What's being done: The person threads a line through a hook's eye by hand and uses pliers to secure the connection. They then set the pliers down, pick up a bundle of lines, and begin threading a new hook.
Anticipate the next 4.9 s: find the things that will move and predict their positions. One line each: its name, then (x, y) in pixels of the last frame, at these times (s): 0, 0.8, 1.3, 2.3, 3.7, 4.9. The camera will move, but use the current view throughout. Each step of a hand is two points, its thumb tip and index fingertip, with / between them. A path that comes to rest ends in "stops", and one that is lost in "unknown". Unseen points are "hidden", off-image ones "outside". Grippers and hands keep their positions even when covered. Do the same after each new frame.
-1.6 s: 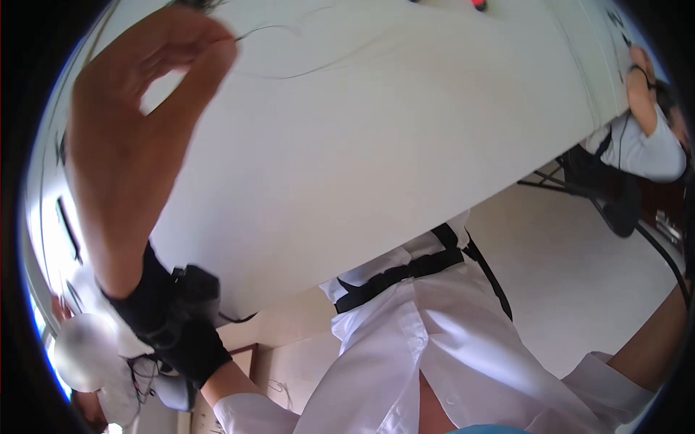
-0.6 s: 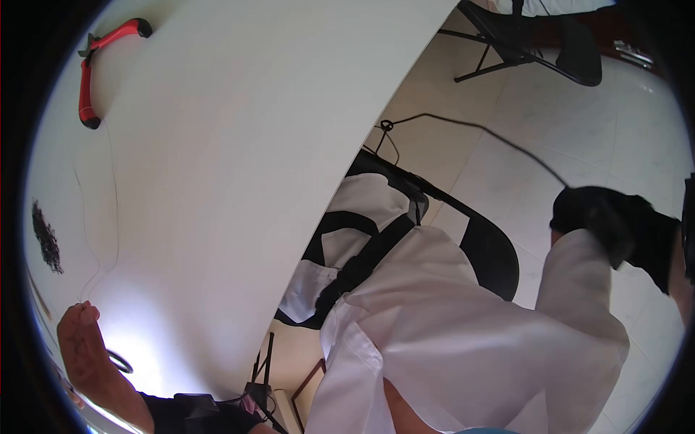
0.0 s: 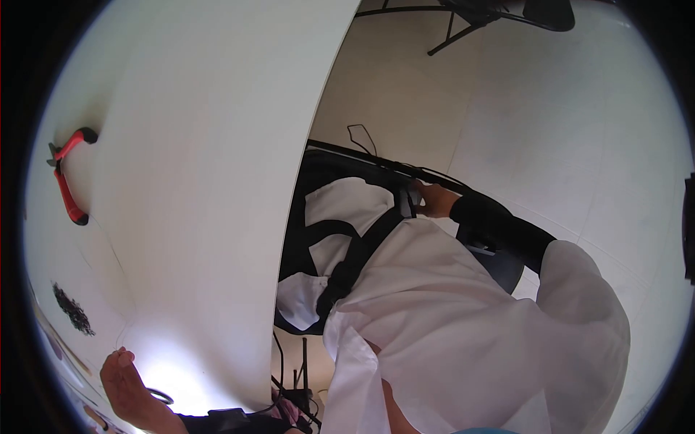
right hand: (414, 209)/(412, 187) (402, 208)/(415, 185) (405, 206)/(410, 182) (414, 211)/(425, 194) (412, 201)/(425, 182) (392, 196)/(392, 170)

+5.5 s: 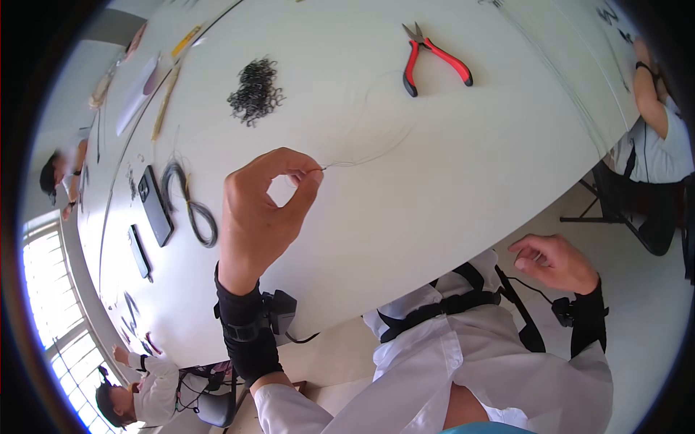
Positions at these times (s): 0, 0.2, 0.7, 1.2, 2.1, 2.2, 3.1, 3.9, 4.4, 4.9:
small black fishing hook: (324, 169) (310, 158) (263, 137) (275, 132) (287, 133) (288, 130) (269, 120) (298, 131) (303, 134) (282, 118)
thin fishing line: (375, 156) (354, 167) (315, 166) (322, 165) (330, 164) (328, 163) (310, 163) (328, 161) (332, 161) (321, 166)
left hand: (310, 176)/(310, 172) (297, 168)/(294, 164) (253, 153)/(251, 146) (265, 147)/(264, 140) (278, 145)/(275, 129) (276, 143)/(275, 131) (264, 135)/(256, 129) (291, 143)/(286, 137) (294, 149)/(289, 139) (271, 136)/(265, 126)
right hand: (517, 265)/(515, 256) (483, 175)/(458, 145) (290, 118)/(292, 120) (287, 116)/(298, 122) (293, 122)/(301, 129) (290, 124)/(299, 130) (292, 128)/(300, 125) (291, 119)/(300, 118) (292, 109)/(306, 113) (289, 101)/(301, 111)

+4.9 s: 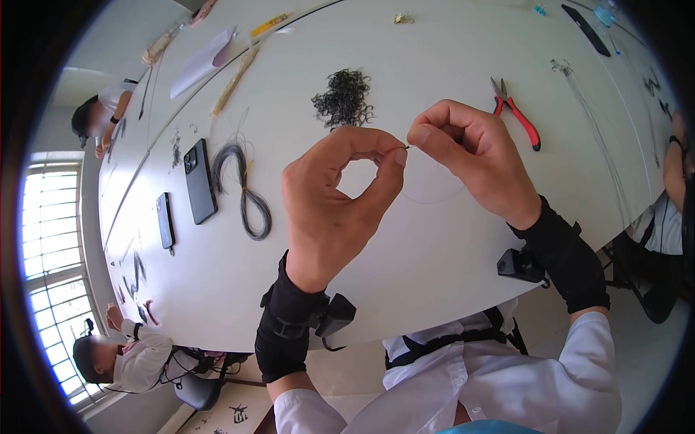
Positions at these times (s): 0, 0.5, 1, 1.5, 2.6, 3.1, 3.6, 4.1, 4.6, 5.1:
small black fishing hook: (406, 148) (390, 132) (418, 153) (409, 144) (406, 142) (417, 151) (403, 139) (421, 152) (401, 137) (425, 157)
thin fishing line: (430, 202) (412, 191) (438, 209) (436, 205) (432, 206) (440, 216) (424, 206) (448, 220) (404, 182) (449, 218)
left hand: (390, 161)/(388, 150) (379, 146)/(374, 137) (401, 161)/(399, 154) (394, 155)/(390, 148) (389, 154)/(387, 145) (399, 158)/(394, 153) (388, 152)/(383, 143) (401, 161)/(399, 154) (390, 149)/(384, 144) (403, 167)/(399, 164)
right hand: (416, 135)/(415, 144) (411, 165)/(416, 157) (422, 139)/(426, 139) (413, 146)/(415, 149) (415, 157)/(417, 154) (425, 140)/(430, 136) (417, 170)/(422, 163) (422, 133)/(424, 131) (419, 170)/(420, 166) (420, 135)/(421, 139)

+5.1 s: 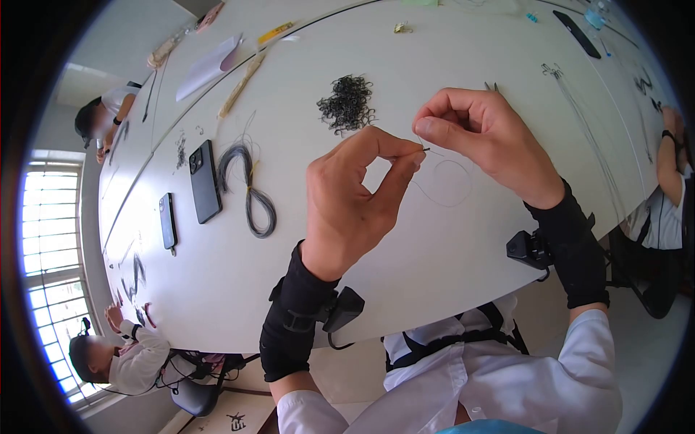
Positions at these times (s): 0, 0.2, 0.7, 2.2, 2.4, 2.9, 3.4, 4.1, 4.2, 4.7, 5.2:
small black fishing hook: (425, 150) (419, 143) (409, 137) (405, 131) (400, 132) (396, 128) (399, 130) (402, 132) (402, 133) (415, 142) (416, 146)
thin fishing line: (448, 205) (445, 203) (434, 195) (435, 204) (435, 204) (435, 202) (404, 171) (414, 180) (410, 181) (430, 179) (429, 179)
left hand: (405, 159)/(401, 156) (404, 156)/(399, 149) (399, 148)/(392, 136) (392, 141)/(389, 132) (395, 141)/(394, 129) (387, 138)/(381, 132) (387, 139)/(383, 131) (393, 144)/(386, 137) (393, 145)/(387, 138) (400, 150)/(397, 142) (403, 151)/(401, 146)
right hand: (420, 129)/(421, 134) (415, 146)/(417, 156) (416, 141)/(405, 138) (412, 126)/(407, 139) (413, 123)/(410, 139) (410, 129)/(407, 140) (412, 149)/(419, 142) (415, 153)/(416, 150) (415, 156)/(419, 151) (419, 134)/(422, 136) (424, 139)/(427, 137)

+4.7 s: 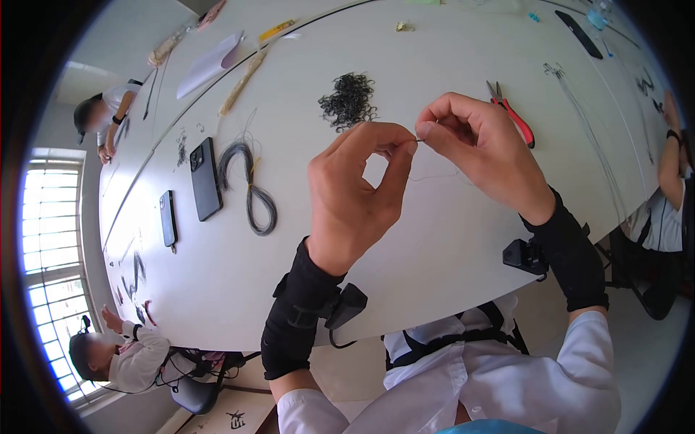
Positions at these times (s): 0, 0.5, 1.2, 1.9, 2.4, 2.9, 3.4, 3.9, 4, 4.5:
red and black pliers: (501, 103) (501, 103) (501, 103) (501, 103) (501, 103) (501, 103) (500, 103) (500, 102) (499, 100) (427, 135)
small black fishing hook: (418, 140) (419, 144) (400, 132) (396, 123) (397, 128) (392, 123) (379, 114) (383, 115) (382, 114) (377, 112)
thin fishing line: (432, 177) (431, 177) (414, 146) (397, 117) (397, 140) (396, 145) (411, 162) (412, 160) (411, 159) (403, 157)
left hand: (403, 148)/(400, 140) (406, 149)/(404, 143) (390, 138)/(384, 130) (383, 131)/(386, 125) (386, 126)/(393, 130) (378, 120)/(393, 130) (371, 115)/(379, 122) (378, 115)/(380, 124) (376, 115)/(378, 123) (369, 115)/(371, 118)
right hand: (422, 132)/(425, 134) (427, 137)/(430, 135) (410, 161)/(393, 124) (404, 130)/(403, 141) (405, 137)/(404, 150) (403, 150)/(410, 159) (486, 118)/(511, 99) (502, 117)/(513, 107) (501, 112)/(512, 104) (429, 150)/(431, 120)

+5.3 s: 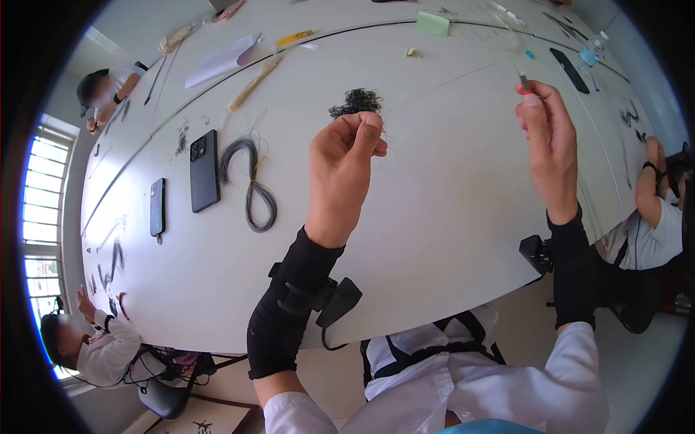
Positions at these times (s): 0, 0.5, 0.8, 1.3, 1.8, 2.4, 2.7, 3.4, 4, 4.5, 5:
red and black pliers: (527, 89) (630, 132) (626, 144) (483, 110) (460, 108) (456, 112) (461, 111) (465, 118) stops
small black fishing hook: (380, 116) (360, 117) (372, 117) (416, 128) (436, 139) (430, 142) (436, 146) (443, 159) stops
thin fishing line: (445, 85) (476, 90) (480, 108) (436, 141) (425, 119) stops
left hand: (376, 116)/(384, 129) (357, 117)/(364, 129) (366, 118)/(373, 125) (404, 131)/(409, 133) (421, 139)/(427, 146) (423, 151)/(417, 143) (426, 155)/(423, 142) (434, 167)/(431, 153) (438, 165)/(432, 154) (436, 165)/(432, 158) (435, 164)/(428, 151)
right hand: (529, 97)/(519, 91) (638, 119)/(628, 113) (628, 122)/(622, 122) (470, 133)/(464, 110) (446, 133)/(435, 110) (445, 142)/(432, 114) (449, 141)/(436, 114) (452, 149)/(437, 120) stops

